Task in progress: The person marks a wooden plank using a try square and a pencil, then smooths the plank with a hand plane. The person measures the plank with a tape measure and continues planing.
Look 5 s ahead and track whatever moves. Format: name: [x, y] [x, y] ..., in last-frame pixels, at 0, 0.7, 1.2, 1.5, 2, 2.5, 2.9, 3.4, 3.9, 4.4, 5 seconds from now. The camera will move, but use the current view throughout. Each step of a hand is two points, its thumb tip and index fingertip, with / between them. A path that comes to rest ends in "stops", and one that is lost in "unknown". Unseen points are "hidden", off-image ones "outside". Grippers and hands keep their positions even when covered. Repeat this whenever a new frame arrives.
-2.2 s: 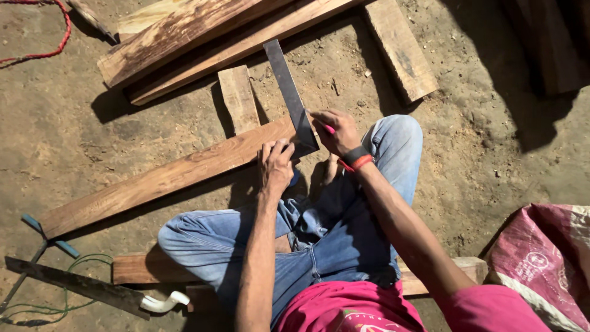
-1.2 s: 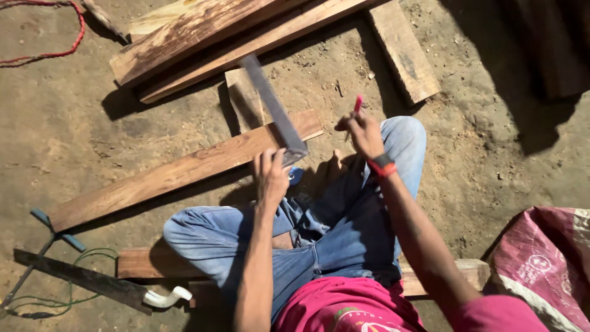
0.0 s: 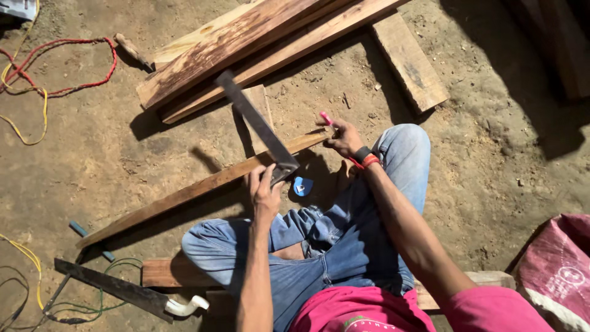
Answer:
long wooden plank: [205, 186] [196, 189] [194, 188] [195, 189] [191, 190] [189, 189] [190, 189] [194, 190] stops
metal try square: [259, 124] [275, 111] [276, 111] [276, 111] [275, 111] [274, 111] [276, 111] [287, 104] stops
pink pen: [328, 121] [370, 128] [372, 126] [374, 127] [332, 144] [322, 157] [327, 164] [363, 162] [362, 161] [361, 153] [345, 142]
left hand: [282, 183]/[274, 165] [283, 174]/[280, 155] [284, 174]/[281, 155] [284, 173]/[281, 154] [283, 173]/[281, 153] [281, 173]/[280, 153] [284, 173]/[280, 154] [298, 169]/[294, 150] stops
right hand: [320, 140]/[320, 123] [348, 134]/[347, 121] [360, 123]/[347, 124] [365, 120]/[346, 124] [317, 139]/[314, 130] [311, 157]/[303, 146] [323, 170]/[313, 157] [351, 156]/[347, 149] [350, 156]/[347, 147] [348, 147]/[344, 140] [333, 136]/[329, 127]

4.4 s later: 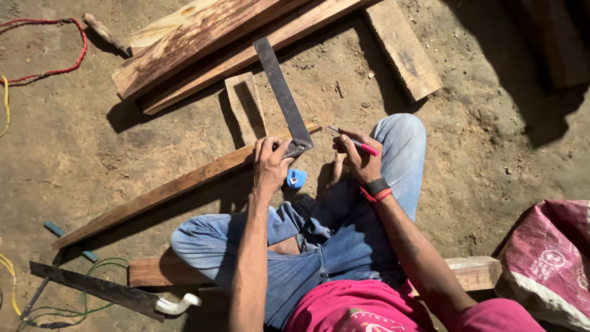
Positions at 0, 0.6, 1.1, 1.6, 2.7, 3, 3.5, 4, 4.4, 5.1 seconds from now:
metal try square: [282, 92] [276, 92] [273, 92] [272, 88] [265, 91] [266, 91] [283, 87] [317, 94] [343, 89] [149, 157]
pink pen: [358, 144] [342, 132] [331, 136] [331, 153] [329, 146] [327, 145] [368, 146] [356, 145] [377, 140] [370, 140]
left hand: [291, 160]/[289, 140] [291, 159]/[289, 139] [290, 160]/[289, 139] [291, 159]/[289, 139] [289, 158]/[289, 139] [289, 158]/[289, 139] [292, 158]/[290, 139] [298, 155]/[300, 135] [300, 156]/[305, 138] [201, 214]/[188, 197]
right hand: [344, 137]/[340, 130] [329, 126]/[325, 117] [316, 130]/[311, 121] [322, 151]/[313, 137] [318, 142]/[310, 133] [320, 146]/[311, 133] [353, 136]/[351, 125] [345, 141]/[344, 126] [365, 124]/[369, 116] [358, 126]/[360, 117]

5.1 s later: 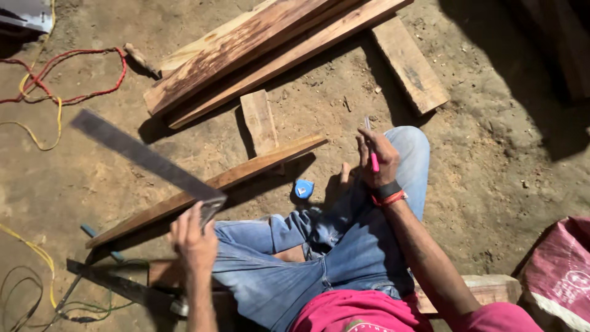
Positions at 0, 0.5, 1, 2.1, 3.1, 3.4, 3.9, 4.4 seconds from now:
long wooden plank: [208, 188] [197, 194] [205, 187] [299, 156] [296, 134] [301, 130] stops
metal try square: [152, 162] [210, 222] [238, 210] [233, 220] stops
pink pen: [372, 152] [302, 153] [300, 145] [465, 26] hidden hidden hidden hidden
left hand: [211, 221]/[199, 204] [272, 211]/[251, 211] [281, 202]/[268, 197] [289, 187]/[272, 160] [295, 153]/[300, 149] [303, 146]/[307, 144] [305, 150]/[308, 148] [306, 170]/[305, 158]
right hand: [359, 138]/[361, 130] [303, 155]/[287, 129] [298, 141]/[298, 132] [447, 18]/[446, 6] [434, 164]/[445, 152] outside/[244, 313] [264, 303]/[272, 284] [271, 256]/[276, 234]

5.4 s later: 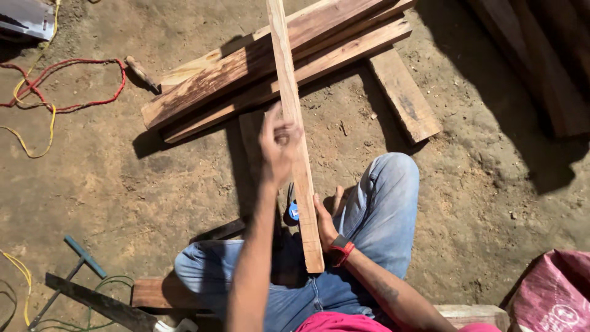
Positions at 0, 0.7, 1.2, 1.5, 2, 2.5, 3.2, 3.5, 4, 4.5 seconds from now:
long wooden plank: [294, 124] [294, 125] [294, 125] [294, 125] [297, 140] [296, 136] [294, 157] [296, 160] [296, 163] [294, 156]
wooden marking gauge: hidden hidden hidden outside [214, 199] [230, 207] [264, 258] [263, 250] [264, 232] [262, 222]
left hand: [300, 131]/[280, 104] outside outside outside [180, 195]/[169, 185] [261, 201]/[243, 187] [305, 260]/[281, 241] [307, 246]/[280, 226] [304, 229]/[282, 213] [303, 221]/[275, 194]
right hand: [315, 192]/[296, 205] [314, 190]/[290, 201] [314, 190]/[293, 198] [315, 189]/[294, 197] [317, 195]/[295, 209] [316, 198]/[296, 213] [311, 205]/[290, 214] [312, 207]/[293, 210] [313, 206]/[294, 206] [308, 202]/[290, 197]

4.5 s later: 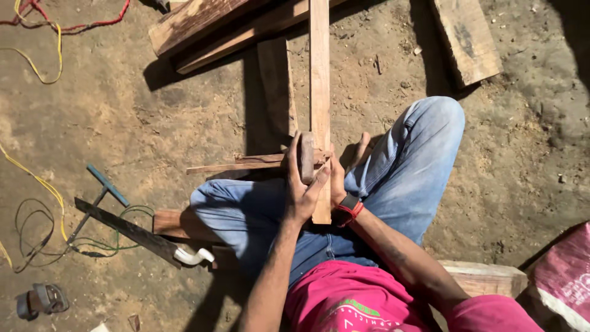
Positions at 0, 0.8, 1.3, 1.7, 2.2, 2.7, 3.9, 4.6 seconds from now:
long wooden plank: [320, 92] [321, 92] [318, 90] [304, 96] [300, 169] [297, 188] [320, 209] [318, 210]
wooden marking gauge: [281, 161] [279, 131] [269, 202] [262, 116] [249, 226] [229, 237] [331, 100] [335, 96]
left hand: [326, 163]/[297, 132] [323, 135]/[298, 106] [313, 206]/[285, 180] [303, 119]/[293, 111] [292, 242]/[281, 218] [270, 240]/[244, 210] [367, 122]/[354, 86] [370, 125]/[357, 90]
right hand: [331, 145]/[312, 139] [329, 149]/[312, 141] [329, 142]/[308, 147] [308, 192]/[288, 210] [314, 92]/[288, 105] [303, 138]/[283, 145] [376, 93]/[356, 94] [374, 97]/[350, 95]

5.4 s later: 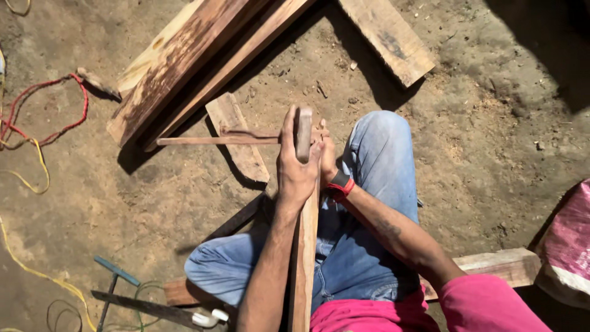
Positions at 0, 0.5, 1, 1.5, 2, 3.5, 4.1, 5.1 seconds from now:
long wooden plank: [306, 242] [310, 251] [311, 251] [312, 254] [312, 255] [282, 270] [156, 271] [243, 137]
wooden marking gauge: [275, 137] [274, 187] [277, 179] [276, 177] [275, 188] [230, 305] outside [242, 263]
left hand: [321, 142]/[290, 107] [318, 190]/[294, 160] [320, 180]/[297, 148] [322, 177]/[299, 148] [322, 185]/[299, 157] [285, 312]/[240, 284] outside [281, 248]/[255, 240]
right hand: [320, 127]/[304, 134] [327, 119]/[302, 137] [323, 124]/[303, 135] [323, 118]/[301, 128] [328, 123]/[298, 131] [288, 197]/[284, 170] [291, 247]/[304, 260] [285, 186]/[271, 198]

